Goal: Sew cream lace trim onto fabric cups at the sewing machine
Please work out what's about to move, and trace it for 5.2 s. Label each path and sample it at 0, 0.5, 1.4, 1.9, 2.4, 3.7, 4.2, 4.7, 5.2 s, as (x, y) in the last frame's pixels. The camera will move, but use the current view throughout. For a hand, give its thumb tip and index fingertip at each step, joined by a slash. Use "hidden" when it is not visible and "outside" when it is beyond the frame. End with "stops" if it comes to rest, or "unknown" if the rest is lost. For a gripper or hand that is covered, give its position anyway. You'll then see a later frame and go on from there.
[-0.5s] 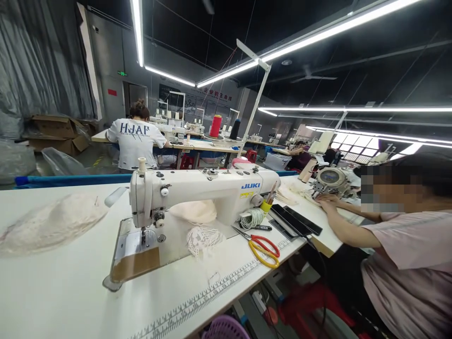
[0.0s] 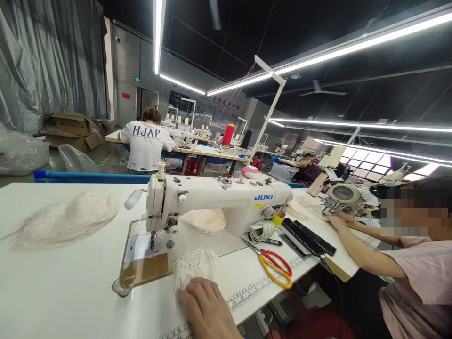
cream lace and mesh cup piece: (196, 269) outside outside outside outside outside outside outside outside
right hand: (177, 320)/(179, 286) outside outside outside outside outside outside outside outside

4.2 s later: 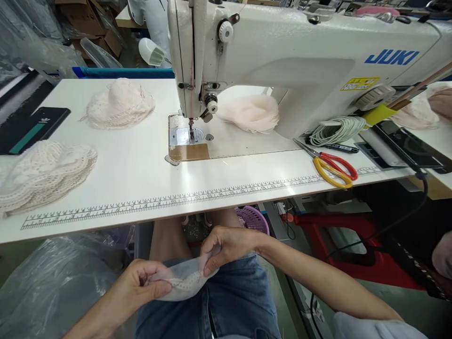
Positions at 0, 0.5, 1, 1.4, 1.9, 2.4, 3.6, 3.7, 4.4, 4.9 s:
cream lace and mesh cup piece: (181, 281) (180, 281) (181, 279) (183, 280) (186, 279) (186, 279) (188, 280) (185, 281) (174, 289) (152, 205)
cream lace and mesh cup piece: (184, 278) (183, 278) (188, 275) (190, 276) (190, 278) (189, 279) (185, 277) (183, 277) (182, 283) (248, 153)
left hand: (177, 280)/(175, 294) (178, 280)/(173, 293) (184, 278)/(180, 286) (187, 285)/(181, 296) (181, 286)/(180, 291) (179, 285)/(175, 293) unknown
right hand: (208, 279)/(200, 275) (203, 283)/(201, 278) (199, 287)/(198, 280) (195, 293)/(193, 283) (202, 274)/(198, 274) (203, 279)/(199, 276) (221, 266)/(209, 264) (221, 265)/(211, 265) (196, 258)/(197, 263) (269, 120)/(265, 123)

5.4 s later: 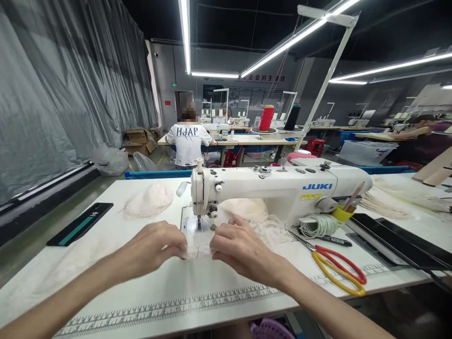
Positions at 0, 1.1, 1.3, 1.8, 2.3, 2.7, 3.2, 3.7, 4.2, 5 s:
cream lace and mesh cup piece: (198, 249) (195, 270) (193, 271) (192, 269) (199, 271) (199, 275) (200, 275) (202, 274) (203, 275) (200, 272)
left hand: (185, 250)/(185, 260) (183, 304)/(198, 304) (183, 306)/(197, 304) (185, 306)/(199, 305) (188, 301)/(197, 309) (189, 302)/(196, 312) (189, 301)/(195, 314) (190, 301)/(196, 311) (190, 301)/(198, 309) (188, 297)/(199, 298)
right hand: (214, 251)/(217, 253) (202, 292)/(208, 291) (208, 284)/(209, 291) (209, 266)/(208, 274) (225, 310)/(225, 321) (208, 324)/(201, 318) (209, 326)/(197, 317) (208, 320)/(208, 329) (217, 331)/(206, 321) (245, 333)/(249, 328)

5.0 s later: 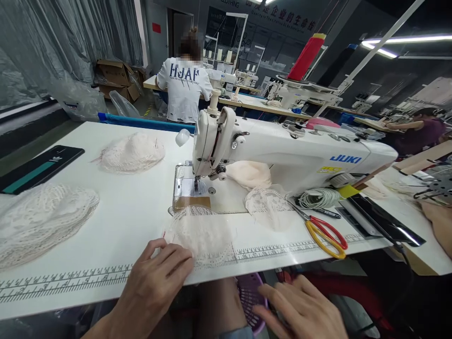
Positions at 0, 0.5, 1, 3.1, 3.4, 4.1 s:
cream lace and mesh cup piece: (201, 237) (197, 231) (198, 231) (203, 181) (204, 182) (200, 185)
left hand: (187, 263)/(198, 263) (191, 254)/(199, 261) (188, 264)/(197, 263) (206, 191)/(202, 191) (204, 194)/(203, 190) (193, 194)/(197, 193)
right hand: (250, 299)/(250, 291) (208, 263)/(199, 261) (214, 268)/(201, 267) unknown

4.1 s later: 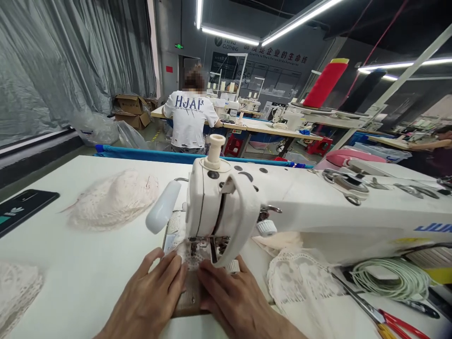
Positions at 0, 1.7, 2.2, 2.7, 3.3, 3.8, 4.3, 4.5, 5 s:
cream lace and mesh cup piece: (302, 282) (302, 282) (294, 302) outside hidden hidden hidden hidden hidden

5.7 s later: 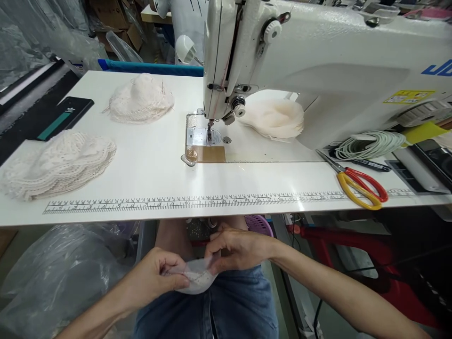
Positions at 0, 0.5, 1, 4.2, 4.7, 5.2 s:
cream lace and mesh cup piece: (194, 277) (187, 278) (194, 284) (197, 307) (197, 295) (195, 297)
cream lace and mesh cup piece: (196, 275) (189, 276) (195, 282) (190, 306) (194, 297) (201, 296)
left hand: (191, 279)/(186, 289) (185, 275)/(179, 290) (187, 280)/(179, 294) (173, 326)/(168, 333) (185, 292)/(180, 307) (186, 299)/(179, 310)
right hand: (211, 275)/(207, 273) (209, 283)/(207, 271) (215, 285)/(209, 283) (227, 301)/(215, 291) (224, 291)/(213, 289) (216, 307)/(208, 301)

